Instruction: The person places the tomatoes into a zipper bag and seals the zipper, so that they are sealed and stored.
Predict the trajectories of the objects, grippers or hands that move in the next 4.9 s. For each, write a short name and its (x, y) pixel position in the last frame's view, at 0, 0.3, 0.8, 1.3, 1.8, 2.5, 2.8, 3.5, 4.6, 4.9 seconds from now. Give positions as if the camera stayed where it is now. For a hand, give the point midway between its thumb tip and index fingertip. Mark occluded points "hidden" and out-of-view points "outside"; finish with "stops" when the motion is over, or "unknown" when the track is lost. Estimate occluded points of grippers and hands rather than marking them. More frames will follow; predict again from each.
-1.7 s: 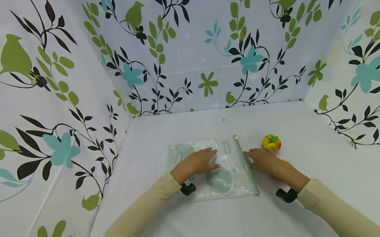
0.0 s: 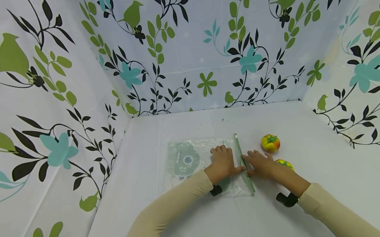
left hand: (232, 160) (229, 160) (221, 159) (211, 159) (207, 161) (206, 160) stops
right hand: (241, 166) (240, 166) (240, 166) (240, 166) (240, 166) (241, 160) (245, 151) (268, 138) (270, 144) (270, 144)

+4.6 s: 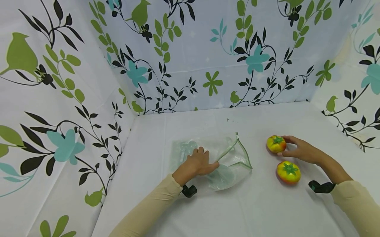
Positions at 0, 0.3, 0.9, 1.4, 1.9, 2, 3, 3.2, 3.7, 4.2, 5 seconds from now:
yellow-red tomato: (276, 144) (275, 144) (272, 144) (260, 144) (249, 150) (248, 151) (238, 158) (234, 159) (231, 158) (228, 157) (222, 152)
right hand: (276, 146) (276, 145) (271, 145) (259, 146) (249, 151) (248, 152) (238, 158) (236, 158) (235, 159) (232, 161) (224, 164)

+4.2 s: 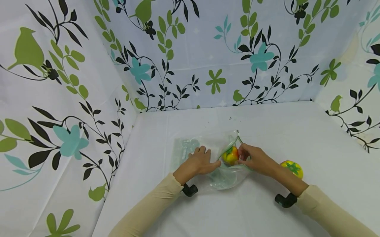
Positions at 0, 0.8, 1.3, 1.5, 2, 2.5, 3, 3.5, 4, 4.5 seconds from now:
yellow-red tomato: (230, 155) (224, 150) (222, 146) (221, 143) stops
right hand: (234, 160) (226, 162) (224, 158) (224, 156) (226, 156) (246, 149) (276, 150) (291, 162) (292, 170) (290, 172)

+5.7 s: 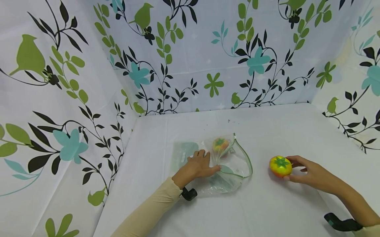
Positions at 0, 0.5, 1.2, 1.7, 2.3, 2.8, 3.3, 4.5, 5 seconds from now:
clear zipper bag with green seal: hidden (211, 166) (211, 165) (211, 165) (211, 166) (211, 166) (212, 166) (213, 171) (213, 179)
yellow-red tomato: (220, 145) (220, 145) (220, 145) (220, 145) (220, 145) (220, 145) (220, 145) (222, 146) (215, 152)
yellow-red tomato: (280, 167) (264, 159) (239, 161) (235, 163) (234, 164) (234, 165) (234, 165) (236, 164) (233, 161)
right hand: (280, 168) (264, 160) (240, 162) (235, 164) (235, 165) (241, 165) (246, 187) (243, 186) (250, 177)

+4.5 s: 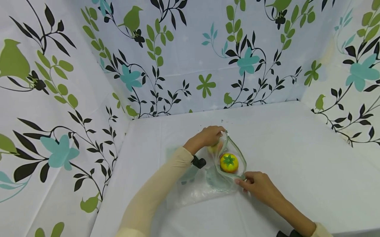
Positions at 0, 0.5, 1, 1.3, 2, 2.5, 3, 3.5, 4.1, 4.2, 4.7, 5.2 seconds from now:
clear zipper bag with green seal: (207, 171) (207, 179) (206, 181) (208, 182) (211, 184) stops
yellow-red tomato: (216, 146) (209, 152) (204, 156) (205, 158) (204, 161) (202, 163) (201, 162) stops
yellow-red tomato: (229, 163) (227, 160) (224, 158) (224, 155) (224, 156) (221, 161) stops
left hand: (221, 133) (213, 135) (201, 135) (195, 137) (190, 142) (183, 145) (184, 145) (185, 142) stops
right hand: (236, 184) (243, 175) (246, 167) (247, 160) (247, 154) (247, 151) (246, 150) (243, 146) (219, 142) (214, 142) (190, 140) (183, 141)

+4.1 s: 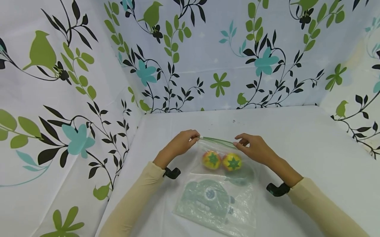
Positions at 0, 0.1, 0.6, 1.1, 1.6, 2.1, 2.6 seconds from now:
right hand: (231, 143) (226, 142) (202, 138) (195, 139) (199, 140) (220, 144) (242, 146)

